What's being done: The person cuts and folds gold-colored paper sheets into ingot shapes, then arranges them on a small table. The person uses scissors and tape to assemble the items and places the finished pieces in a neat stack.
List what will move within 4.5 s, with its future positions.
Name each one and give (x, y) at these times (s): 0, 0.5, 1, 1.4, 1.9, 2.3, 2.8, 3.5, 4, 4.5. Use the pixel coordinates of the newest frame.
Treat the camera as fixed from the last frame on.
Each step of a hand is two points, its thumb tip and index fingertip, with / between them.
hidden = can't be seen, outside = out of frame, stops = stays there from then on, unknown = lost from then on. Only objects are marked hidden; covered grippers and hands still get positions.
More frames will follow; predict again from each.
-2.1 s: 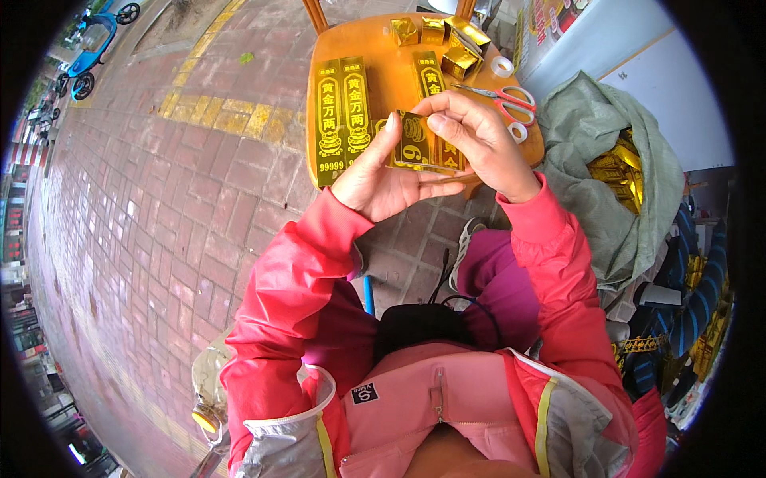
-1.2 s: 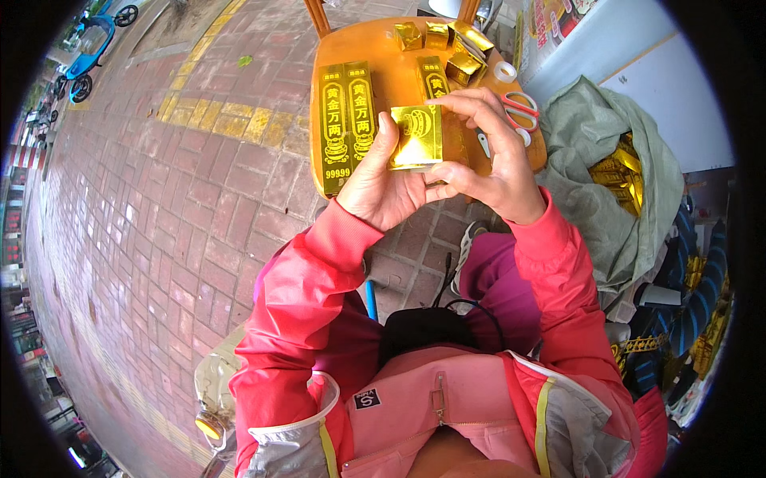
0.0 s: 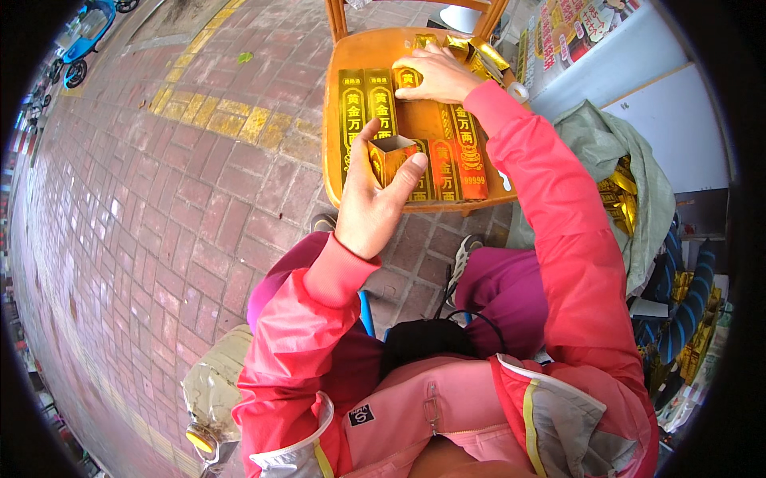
short gold paper box segment: (408, 79) (411, 97) (390, 73) (394, 79) (394, 79) (394, 79) (375, 78) (369, 80) (391, 90) (392, 95)
short gold paper box segment: (395, 161) (402, 165) (408, 164) (397, 149) (402, 149) (450, 85) (407, 71) (389, 78) (414, 89) (414, 92)
long gold paper bar: (352, 119) (352, 119) (352, 119) (352, 119) (352, 119) (347, 170) (331, 160) (333, 166) (350, 178) (346, 186)
long gold paper bar: (381, 108) (381, 108) (381, 108) (381, 108) (381, 108) (378, 154) (361, 148) (362, 152) (379, 158) (375, 161)
long gold paper bar: (466, 137) (466, 137) (466, 137) (466, 137) (466, 137) (466, 137) (466, 137) (449, 115) (464, 132) (469, 135)
left hand: (421, 159)/(383, 126) (428, 166)/(390, 130) (437, 166)/(398, 132) (377, 134)/(383, 115) (437, 152)/(384, 109) (418, 104)/(382, 63) (379, 98)/(366, 67) (384, 100)/(363, 68) (408, 110)/(389, 75) (408, 110)/(396, 78)
right hand: (400, 95)/(399, 64) (410, 103)/(398, 78) (389, 91)/(381, 62) (393, 81)/(392, 40) (438, 175)/(420, 118) (462, 114)/(464, 69) (418, 86)/(417, 54) (402, 91)/(389, 63) (419, 107)/(410, 72) (433, 122)/(448, 77)

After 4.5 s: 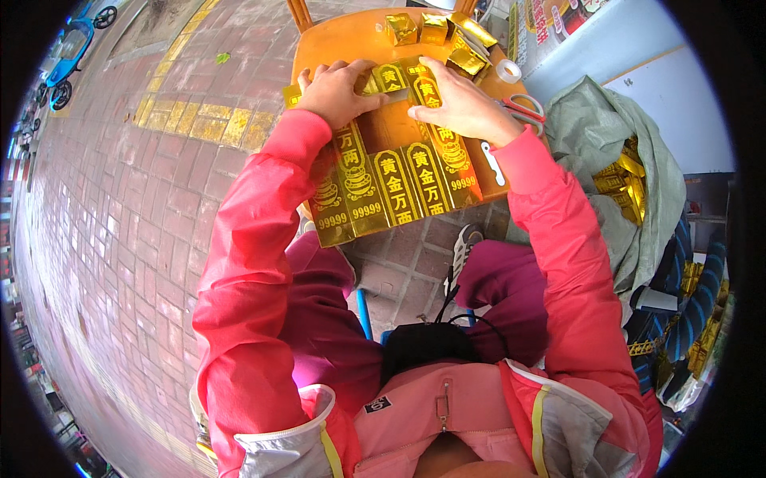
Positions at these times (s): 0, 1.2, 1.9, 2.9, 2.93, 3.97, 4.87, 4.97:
long gold paper bar: (326, 189) (318, 178) (318, 176) (317, 165) stops
left hand: (384, 101)/(369, 66) (356, 102)/(326, 68) (355, 97)/(330, 74) (359, 94)/(338, 70) (359, 94)/(338, 70) (361, 95)/(338, 67) (351, 85)/(337, 68) (351, 85)/(337, 69)
right hand: (413, 112)/(427, 59) (400, 73)/(395, 54) (399, 88)/(395, 58) (405, 90)/(395, 57) (405, 90)/(395, 57) (380, 96)/(373, 59) (418, 80)/(399, 57) (418, 81)/(398, 58)

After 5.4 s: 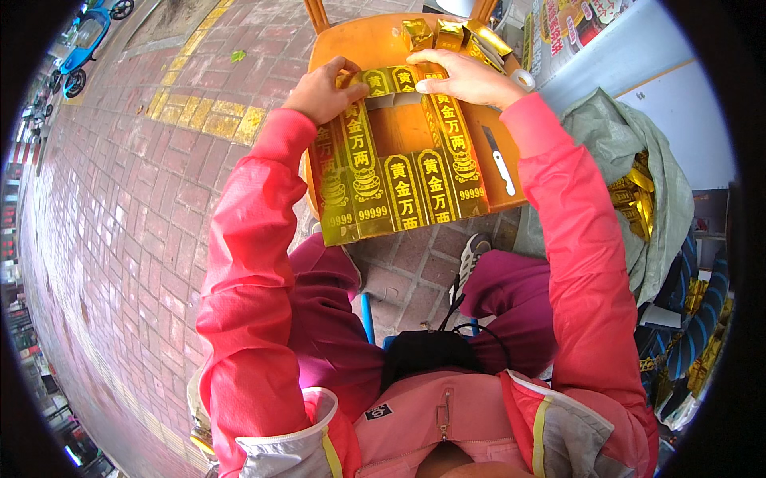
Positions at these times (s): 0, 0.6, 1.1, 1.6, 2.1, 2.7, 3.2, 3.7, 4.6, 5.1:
small white-cored tape roll: hidden hidden (533, 156) (533, 156) (533, 156) (533, 157) (491, 152) (453, 151) (426, 168) (455, 84)
left hand: (366, 89)/(352, 71) (365, 83)/(344, 58) (285, 80)/(248, 50) (381, 101)/(357, 64) (413, 124)/(399, 91) (416, 124)/(404, 94) (470, 178)/(464, 126) (441, 167)/(440, 124) (405, 157)/(398, 152) (312, 106)/(302, 108)
right hand: (425, 86)/(414, 62) (416, 83)/(411, 55) (541, 89)/(529, 71) (522, 87)/(521, 68) (535, 88)/(541, 75) (540, 167)/(540, 148) (534, 153)/(516, 117) (487, 186)/(494, 130) (434, 180)/(443, 166) (435, 80)/(452, 78)

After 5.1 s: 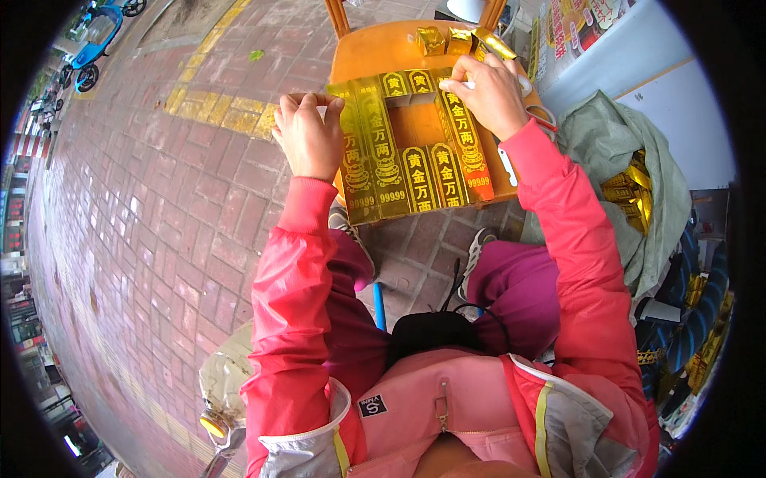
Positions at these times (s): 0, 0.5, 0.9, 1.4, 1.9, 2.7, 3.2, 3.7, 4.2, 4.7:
small white-cored tape roll: (464, 87) (470, 87) (628, 317) (633, 441) (591, 250) (529, 156) stops
strip of clear tape: (393, 94) (394, 93) (380, 146) outside (250, 460) (301, 432) (405, 102) (398, 87) stops
left hand: (337, 104)/(328, 106) (336, 101)/(327, 103) (196, 327)/(192, 319) (198, 453)/(170, 435) (212, 452)/(188, 435) (210, 415)/(210, 396) (324, 121)/(316, 120) (343, 93)/(330, 93) (336, 91)/(322, 91) (343, 89)/(328, 91)
right hand: (447, 83)/(462, 81) (451, 84)/(465, 82) (597, 333)/(612, 360) outside (532, 163)/(538, 152) (598, 435)/(573, 461) (479, 85)/(479, 94) (447, 77)/(454, 83) stops

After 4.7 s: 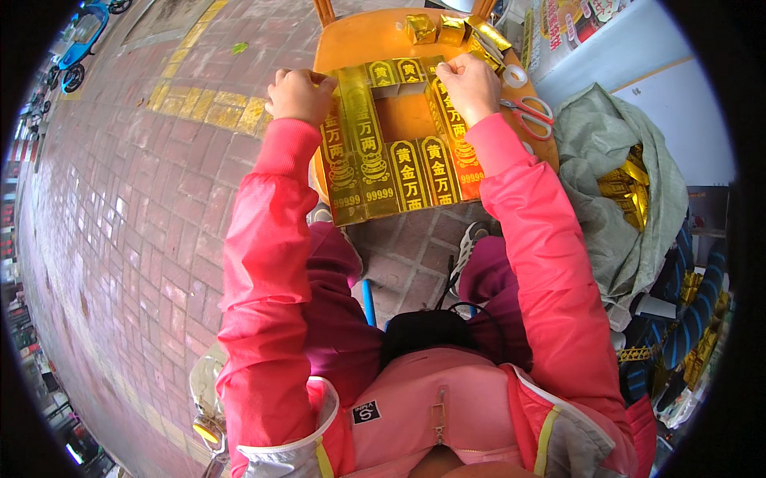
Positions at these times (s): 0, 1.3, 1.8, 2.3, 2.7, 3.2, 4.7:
small white-cored tape roll: (527, 149) (527, 149) (527, 149) (527, 149) hidden hidden (460, 86)
left hand: (327, 80)/(311, 82) (332, 87)/(326, 88) (334, 86)/(319, 90) (334, 88)/(319, 72) (378, 89)/(369, 71) (386, 91)/(324, 59) (363, 90)/(363, 91)
right hand: (439, 64)/(446, 71) (435, 72)/(442, 78) (436, 74)/(443, 81) (433, 67)/(444, 68) (406, 85)/(411, 76) (421, 79)/(423, 69) (450, 86)/(456, 70)

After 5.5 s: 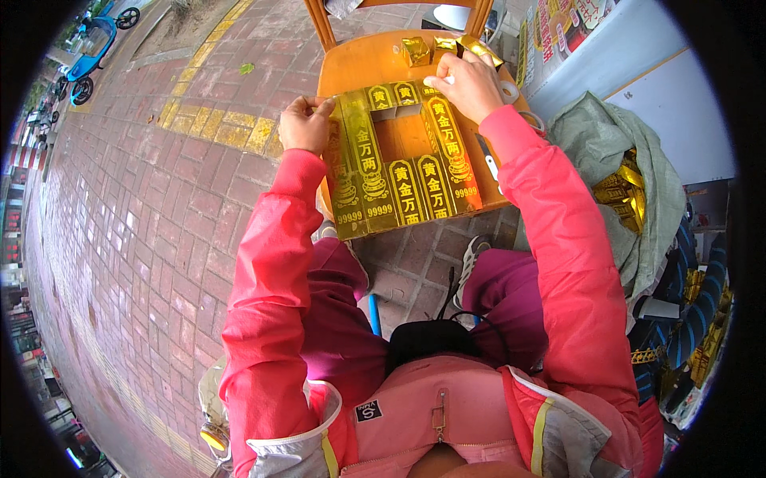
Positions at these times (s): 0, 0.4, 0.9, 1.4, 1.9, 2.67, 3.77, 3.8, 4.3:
small white-cored tape roll: (445, 81) (572, 214) hidden (708, 230) hidden hidden hidden hidden hidden
strip of clear tape: (381, 92) (350, 152) hidden outside (227, 474) (366, 105) (380, 89) stops
left hand: (331, 102)/(325, 108) (235, 268)/(233, 266) unknown
right hand: (432, 80)/(447, 77) (551, 227)/(569, 227) unknown

